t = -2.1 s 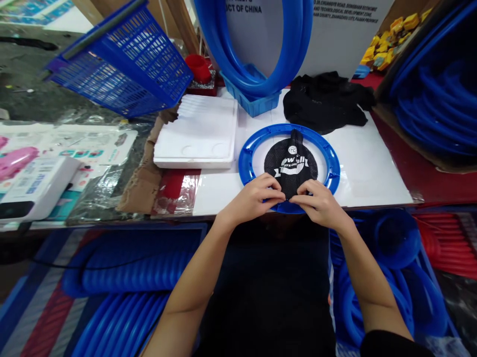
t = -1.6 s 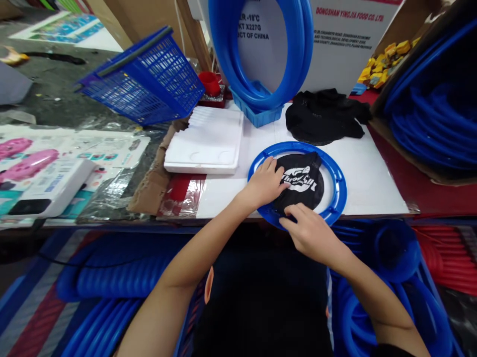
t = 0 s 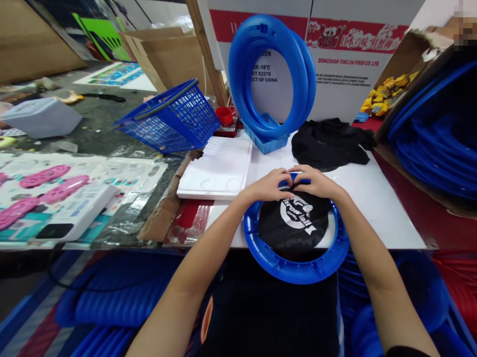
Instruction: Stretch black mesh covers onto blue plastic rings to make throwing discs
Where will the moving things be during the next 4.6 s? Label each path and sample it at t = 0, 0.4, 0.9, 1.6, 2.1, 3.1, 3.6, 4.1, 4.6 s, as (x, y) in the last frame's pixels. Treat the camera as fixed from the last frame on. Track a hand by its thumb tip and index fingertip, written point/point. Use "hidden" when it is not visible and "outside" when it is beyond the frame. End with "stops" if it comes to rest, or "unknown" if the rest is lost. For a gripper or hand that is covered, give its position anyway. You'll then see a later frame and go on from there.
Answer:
blue plastic ring: (296, 227) (297, 229) (297, 228) (295, 229) (293, 230) (291, 235) (292, 237) (292, 236) (292, 224)
left hand: (294, 195)/(293, 188) (289, 182)/(288, 182) (285, 180)/(285, 182) (283, 181)/(283, 183) (280, 184)/(279, 185) (277, 186)/(275, 188) (276, 187)/(274, 189) (276, 184)/(275, 184) (283, 180)/(285, 177)
right hand: (294, 188)/(292, 187) (295, 183)/(294, 184) (292, 180)/(293, 182) (290, 178)/(292, 181) (291, 181)/(291, 181) (286, 183)/(286, 184) (288, 181)/(282, 186) (293, 184)/(283, 183) (326, 164)/(322, 163)

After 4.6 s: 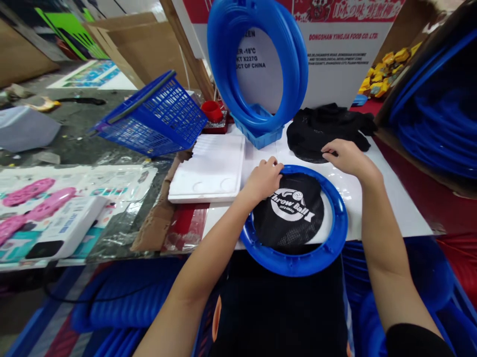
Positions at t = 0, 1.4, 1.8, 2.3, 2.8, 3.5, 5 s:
blue plastic ring: (294, 220) (293, 230) (294, 228) (293, 228) (295, 228) (303, 211) (302, 217)
black mesh cover with white Throw Ball logo: (288, 210) (291, 221) (292, 221) (293, 220) (293, 220) (301, 205) (301, 210)
left hand: (280, 175)/(283, 171) (291, 181)/(292, 180) (293, 176)/(294, 177) (291, 177)/(294, 178) (291, 177)/(295, 180) (294, 196)/(293, 173) (277, 174)/(280, 174)
right hand: (325, 154)/(321, 153) (295, 182)/(296, 181) (295, 176)/(297, 178) (295, 173)/(297, 178) (295, 174)/(296, 178) (306, 174)/(301, 169) (303, 167)/(301, 170)

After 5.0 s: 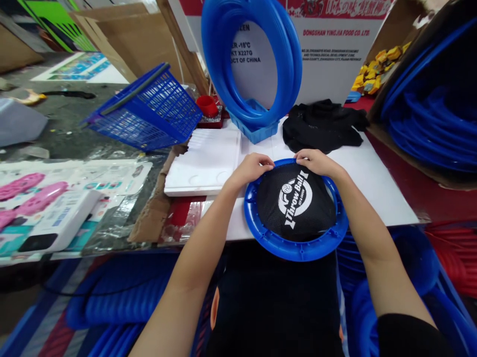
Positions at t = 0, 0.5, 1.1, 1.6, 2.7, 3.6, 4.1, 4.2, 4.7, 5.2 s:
blue plastic ring: (296, 209) (295, 218) (293, 219) (292, 218) (286, 214) (292, 210) (294, 220) (296, 221) (300, 215) (298, 214)
black mesh cover with white Throw Ball logo: (295, 202) (293, 209) (291, 210) (289, 210) (285, 208) (288, 203) (289, 215) (291, 216) (295, 208) (293, 208)
left hand: (272, 167)/(275, 168) (282, 170)/(283, 171) (280, 167)/(283, 171) (278, 168)/(283, 169) (275, 167)/(273, 167) (272, 163)/(268, 170) (284, 180)/(282, 179) (281, 176)/(280, 177) (274, 173)/(275, 175) (275, 170)/(277, 171)
right hand: (297, 161)/(295, 164) (302, 166)/(299, 168) (291, 167)/(291, 170) (290, 169)/(289, 171) (292, 169)/(292, 170) (297, 180)/(295, 176) (306, 189)/(312, 186) (306, 184)/(312, 182) (306, 169)/(307, 170) (306, 166)/(304, 168)

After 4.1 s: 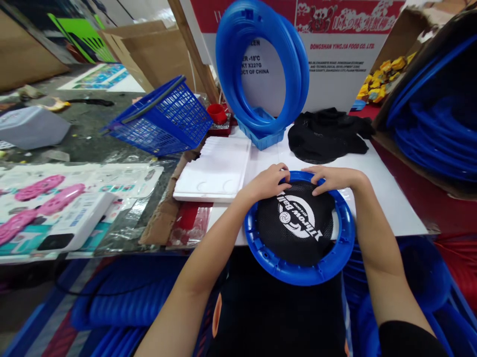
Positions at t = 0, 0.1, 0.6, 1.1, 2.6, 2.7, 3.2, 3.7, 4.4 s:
left hand: (290, 186)/(289, 185) (287, 183)/(286, 183) (280, 179)/(281, 181) (282, 176)/(284, 178) (289, 176)/(289, 177) (289, 176)/(289, 177) (288, 175)/(288, 174) (287, 175)/(287, 174) (293, 173)/(294, 175)
right hand: (312, 196)/(318, 193) (312, 191)/(318, 189) (313, 176)/(313, 177) (312, 173)/(310, 175) (311, 175)/(311, 177) (308, 172)/(307, 175) (302, 172)/(303, 175) stops

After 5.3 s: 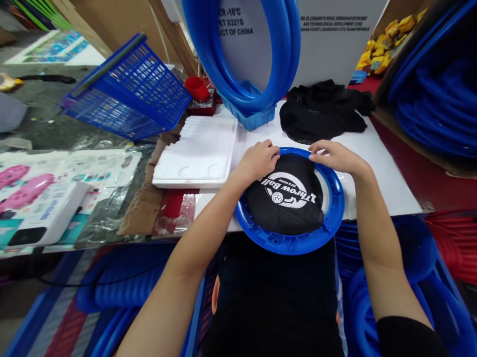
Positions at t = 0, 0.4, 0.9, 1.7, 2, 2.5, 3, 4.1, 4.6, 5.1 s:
blue plastic ring: (289, 200) (297, 204) (293, 207) (293, 206) (292, 199) (300, 194) (297, 200) stops
black mesh cover with white Throw Ball logo: (285, 193) (295, 198) (291, 201) (291, 200) (290, 194) (299, 191) (297, 197) stops
left hand: (278, 156)/(278, 157) (283, 161)/(279, 162) (282, 155)/(283, 158) (284, 154)/(284, 156) (280, 156)/(281, 156) (283, 159)/(277, 159) (285, 172)/(279, 170) (283, 157)/(278, 157) stops
right hand: (309, 156)/(309, 157) (299, 172)/(299, 168) (287, 159)/(285, 160) (294, 158)/(293, 155) (306, 166)/(310, 166) (306, 169)/(311, 167) (310, 168)/(315, 167) (315, 156)/(317, 157) (315, 157)/(317, 157) (317, 159)/(318, 159)

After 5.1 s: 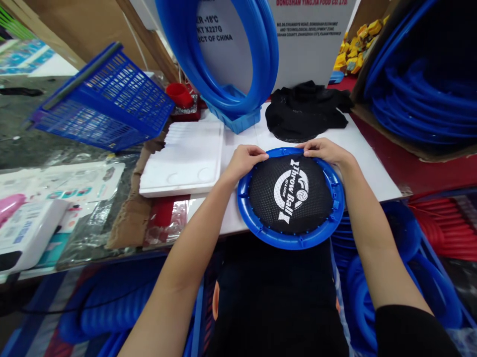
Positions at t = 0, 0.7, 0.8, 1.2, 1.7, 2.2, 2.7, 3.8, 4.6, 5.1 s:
blue plastic ring: (291, 198) (291, 199) (292, 199) (290, 203) (290, 202) (290, 201) (289, 200) (286, 199) (281, 202) (274, 183)
black mesh cover with white Throw Ball logo: (291, 193) (291, 194) (292, 195) (290, 200) (289, 196) (290, 196) (289, 195) (286, 194) (282, 195) (276, 178)
left hand: (270, 157)/(267, 157) (268, 154)/(267, 155) (275, 159)/(272, 159) (278, 175)/(272, 170) (269, 161)/(269, 162) (269, 156)/(270, 158) (268, 156)/(269, 152) (275, 152)/(275, 152) (280, 156)/(284, 157) (270, 155)/(275, 148)
right hand: (303, 156)/(305, 156) (302, 156)/(303, 156) (302, 157)/(302, 156) (293, 169)/(286, 163) (294, 155)/(293, 156) (292, 153)/(290, 154) (293, 154)/(293, 156) (283, 151)/(283, 154) (284, 150)/(288, 154) (348, 127)/(349, 125)

